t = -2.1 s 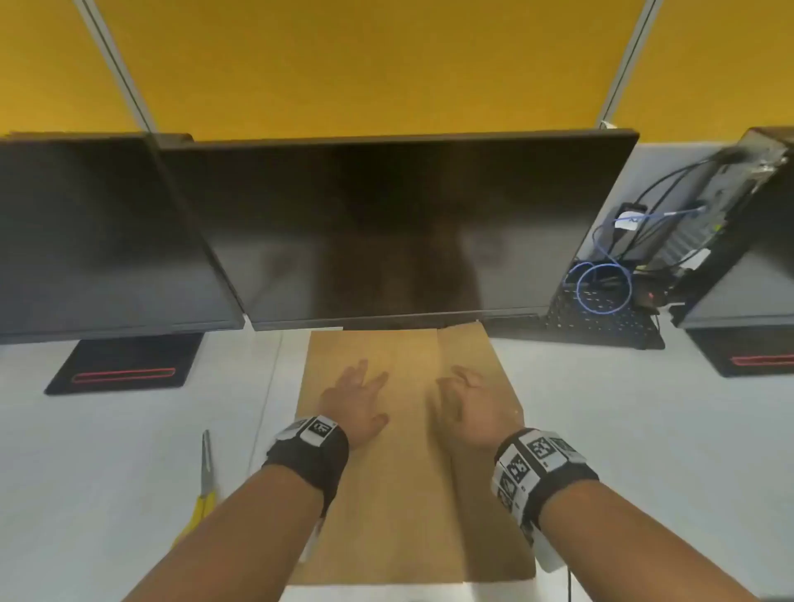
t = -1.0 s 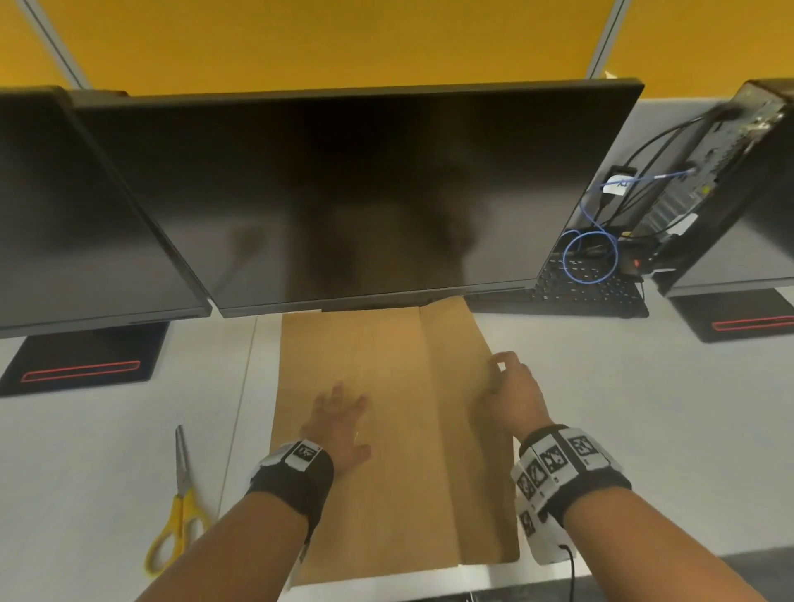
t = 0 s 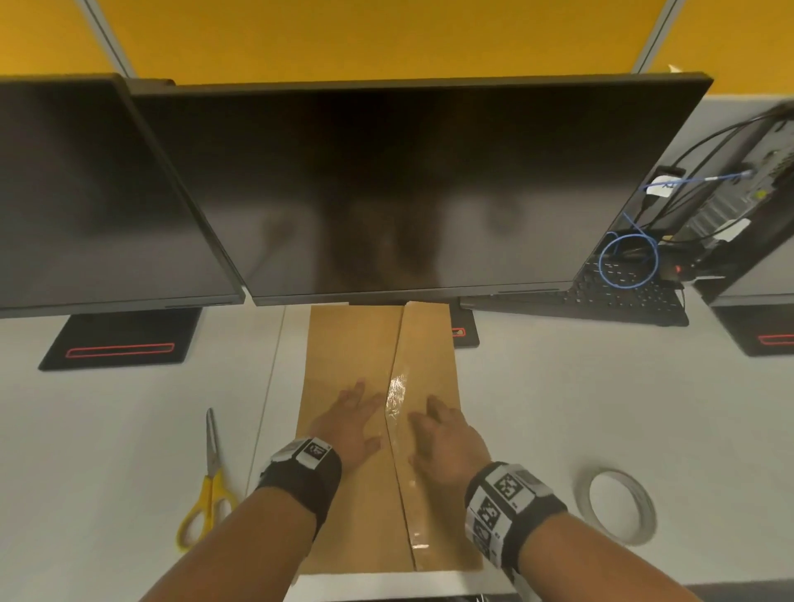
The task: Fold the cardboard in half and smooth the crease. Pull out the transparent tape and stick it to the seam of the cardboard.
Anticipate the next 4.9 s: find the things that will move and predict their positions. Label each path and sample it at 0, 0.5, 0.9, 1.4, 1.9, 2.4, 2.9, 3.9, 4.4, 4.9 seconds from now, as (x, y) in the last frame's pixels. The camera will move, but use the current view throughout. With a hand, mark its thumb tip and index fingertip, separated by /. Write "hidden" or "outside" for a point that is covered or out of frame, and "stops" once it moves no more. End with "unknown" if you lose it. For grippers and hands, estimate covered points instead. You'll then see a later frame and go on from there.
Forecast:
brown cardboard envelope: (386, 432) (387, 435) (390, 446) (390, 458) (391, 463) (389, 450) (399, 456) stops
roll of transparent tape: (620, 506) (620, 506) (620, 506) (620, 506) (620, 506) (620, 506) (620, 506) (626, 508) (605, 497) (495, 405)
left hand: (385, 435)/(385, 389) (409, 471)/(402, 404) (386, 485)/(377, 455) (400, 503)/(377, 443) (396, 470)/(376, 404) (401, 448)/(380, 403) (421, 468)/(404, 421) (504, 446)/(502, 401) (532, 449)/(518, 402) (479, 430)/(487, 402)
right hand: (409, 453)/(411, 415) (413, 459)/(411, 418) (436, 440)/(417, 405) (421, 440)/(393, 402) (422, 439)/(384, 410) (420, 432)/(416, 398) (424, 434)/(417, 402) (594, 477)/(556, 447) (584, 459)/(576, 458) (498, 373)/(499, 383)

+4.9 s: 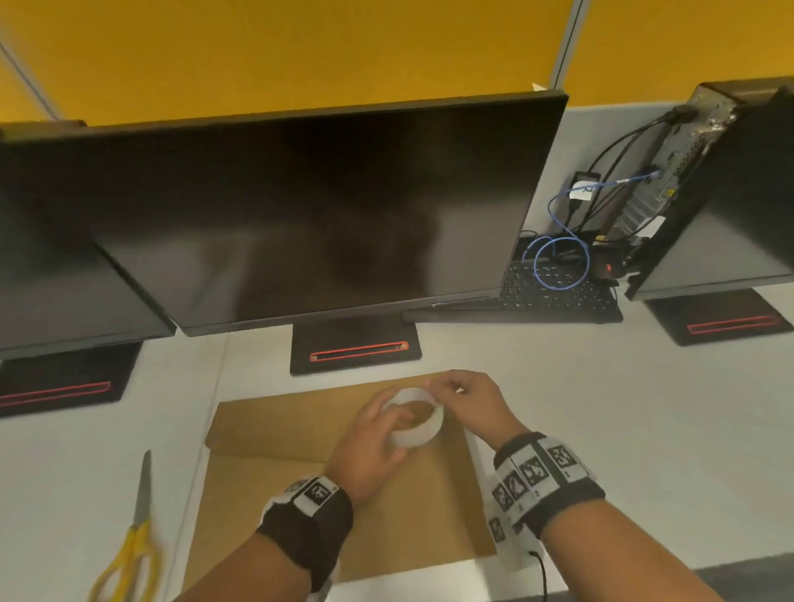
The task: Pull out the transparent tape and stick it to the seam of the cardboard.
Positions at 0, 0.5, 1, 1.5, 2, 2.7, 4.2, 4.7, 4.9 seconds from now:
roll of transparent tape: (413, 417) (325, 414) (328, 417) (319, 406) (329, 419) (318, 438) (317, 468) hidden hidden
left hand: (410, 444)/(418, 414) (337, 440)/(335, 414) (345, 432)/(321, 448) (343, 388)/(319, 402) (346, 392)/(322, 421) (337, 398)/(315, 423) (354, 449)/(325, 457) (354, 447)/(335, 443) (354, 448)/(339, 443)
right hand: (427, 384)/(426, 394) (362, 395)/(351, 389) (371, 389)/(366, 402) (401, 379)/(394, 384) (427, 380)/(422, 389) (450, 392)/(448, 407) (458, 415)/(454, 421) stops

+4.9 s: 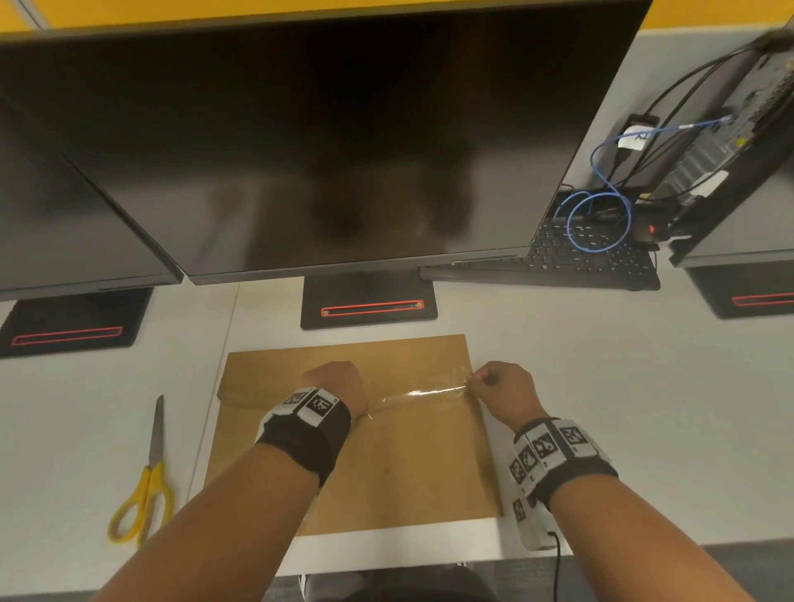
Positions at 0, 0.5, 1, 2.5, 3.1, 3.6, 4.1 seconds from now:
left hand: (365, 405)/(349, 400) (365, 398)/(353, 399) (361, 400)/(355, 398) (332, 408)/(315, 422) (341, 403)/(310, 429) (315, 418)/(300, 411) (322, 424)/(308, 435)
right hand: (475, 378)/(475, 384) (477, 382)/(476, 384) (476, 373)/(467, 369) (349, 407)/(382, 407) (346, 409)/(383, 398) (342, 409)/(383, 397) (341, 413)/(384, 390)

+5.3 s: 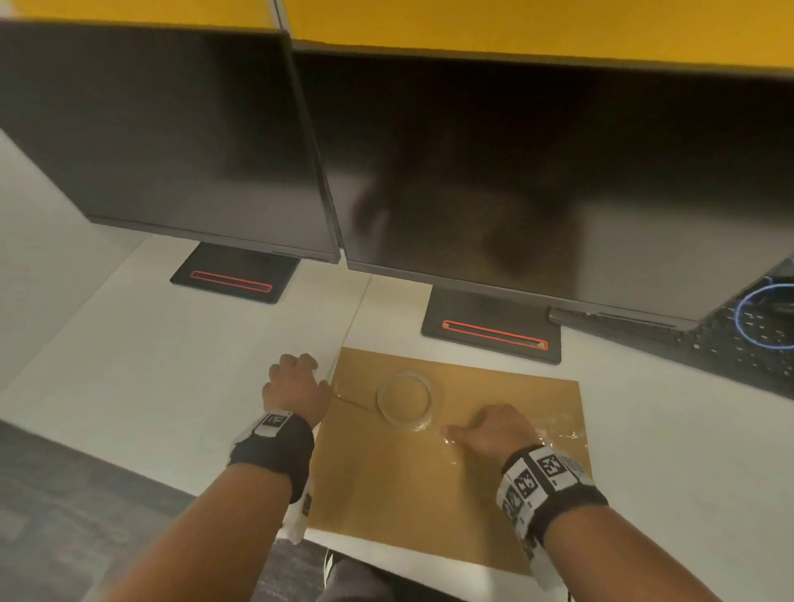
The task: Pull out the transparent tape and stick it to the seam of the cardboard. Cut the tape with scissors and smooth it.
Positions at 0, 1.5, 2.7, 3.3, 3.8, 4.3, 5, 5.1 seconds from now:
roll of transparent tape: (406, 400) (406, 400) (399, 406) (401, 404) (401, 404) (397, 396) (382, 377) (384, 376)
yellow-handled scissors: hidden (397, 381) (501, 454) (490, 448) (483, 447) (489, 448) (514, 387) (513, 387)
left hand: (320, 378)/(313, 365) (400, 325)/(398, 321) (422, 422)/(436, 396) (427, 421)/(436, 397) (430, 420)/(437, 397) (423, 411)/(432, 397) (403, 398)/(419, 388) (403, 396)/(419, 389)
right hand: (444, 427)/(480, 422) (405, 418)/(409, 393) (525, 467)/(487, 443) (519, 449)/(477, 436) (502, 449)/(472, 433) (497, 446)/(476, 434) (535, 402)/(506, 371) (534, 402)/(503, 369)

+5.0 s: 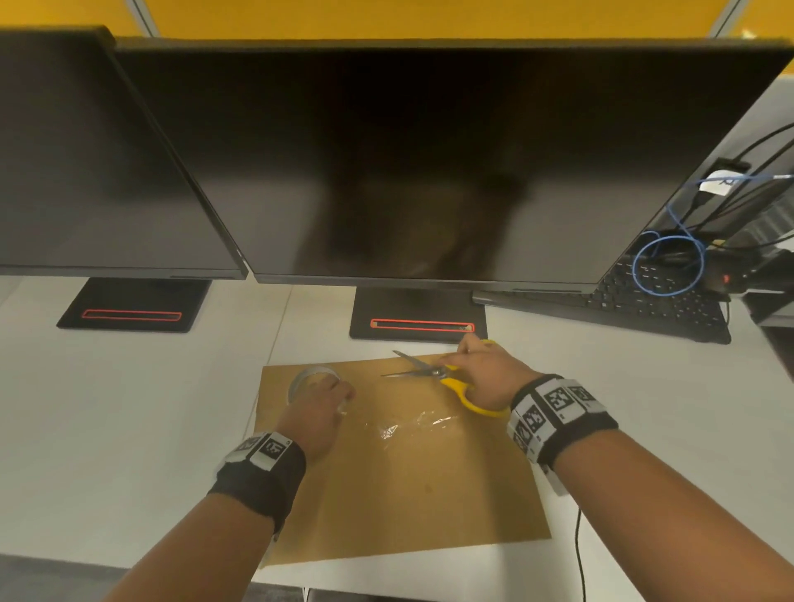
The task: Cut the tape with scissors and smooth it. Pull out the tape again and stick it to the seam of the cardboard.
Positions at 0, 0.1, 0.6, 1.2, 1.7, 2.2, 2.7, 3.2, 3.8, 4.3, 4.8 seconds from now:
roll of transparent tape: (314, 390) (316, 388) (316, 386) (318, 390) (318, 390) (318, 390) (318, 390) (317, 387) (361, 376) (386, 396) (374, 409)
yellow-handled scissors: (444, 375) (444, 375) (425, 379) (431, 383) stops
left hand: (338, 407)/(354, 393) (337, 405)/(354, 394) (334, 409)/(355, 395) (399, 466)/(388, 429) (412, 468)/(383, 434) (404, 484)/(393, 421) (405, 483)/(393, 421) (342, 412)/(343, 379) (371, 385)/(358, 352) (377, 388)/(367, 382) (352, 377)/(348, 385)
right hand: (466, 386)/(436, 360) (466, 386)/(434, 358) (453, 373)/(430, 368) (401, 465)/(393, 420) (404, 479)/(415, 415) (442, 472)/(481, 398) (443, 474)/(487, 394) (423, 422)/(427, 402) (362, 405)/(363, 400) (384, 414)/(387, 411) (380, 416)/(394, 435)

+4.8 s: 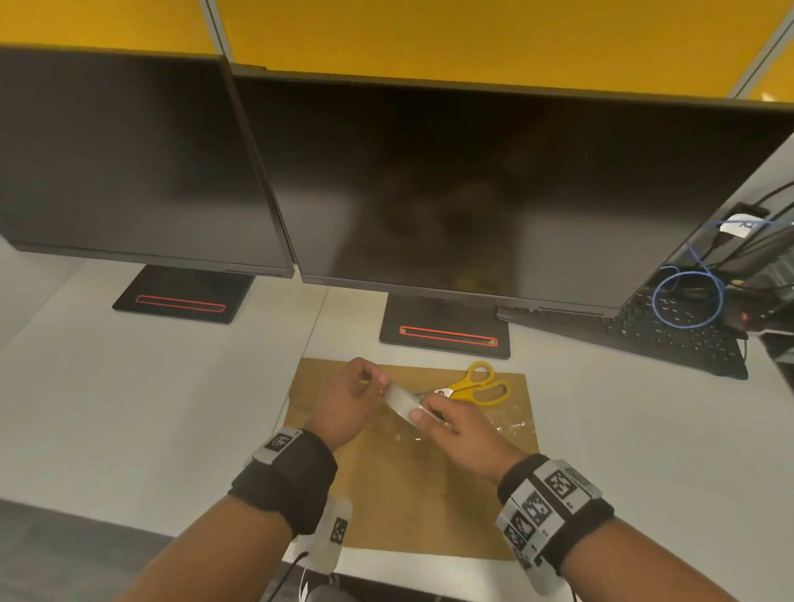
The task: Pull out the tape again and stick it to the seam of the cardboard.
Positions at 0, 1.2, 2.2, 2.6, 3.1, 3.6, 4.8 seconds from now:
roll of transparent tape: (406, 405) (419, 426) (431, 435) (426, 434) hidden hidden (437, 449)
left hand: (387, 374)/(382, 381) (297, 382)/(297, 389) (290, 391)/(289, 398) (289, 395)/(290, 400) (284, 406)/(302, 390) (309, 395)/(307, 388) (374, 416)/(324, 394)
right hand: (412, 411)/(423, 431) (400, 416)/(438, 435) (404, 408)/(430, 429) (398, 418)/(417, 422) (402, 417)/(407, 409) (400, 416)/(407, 410) (401, 429)/(423, 431)

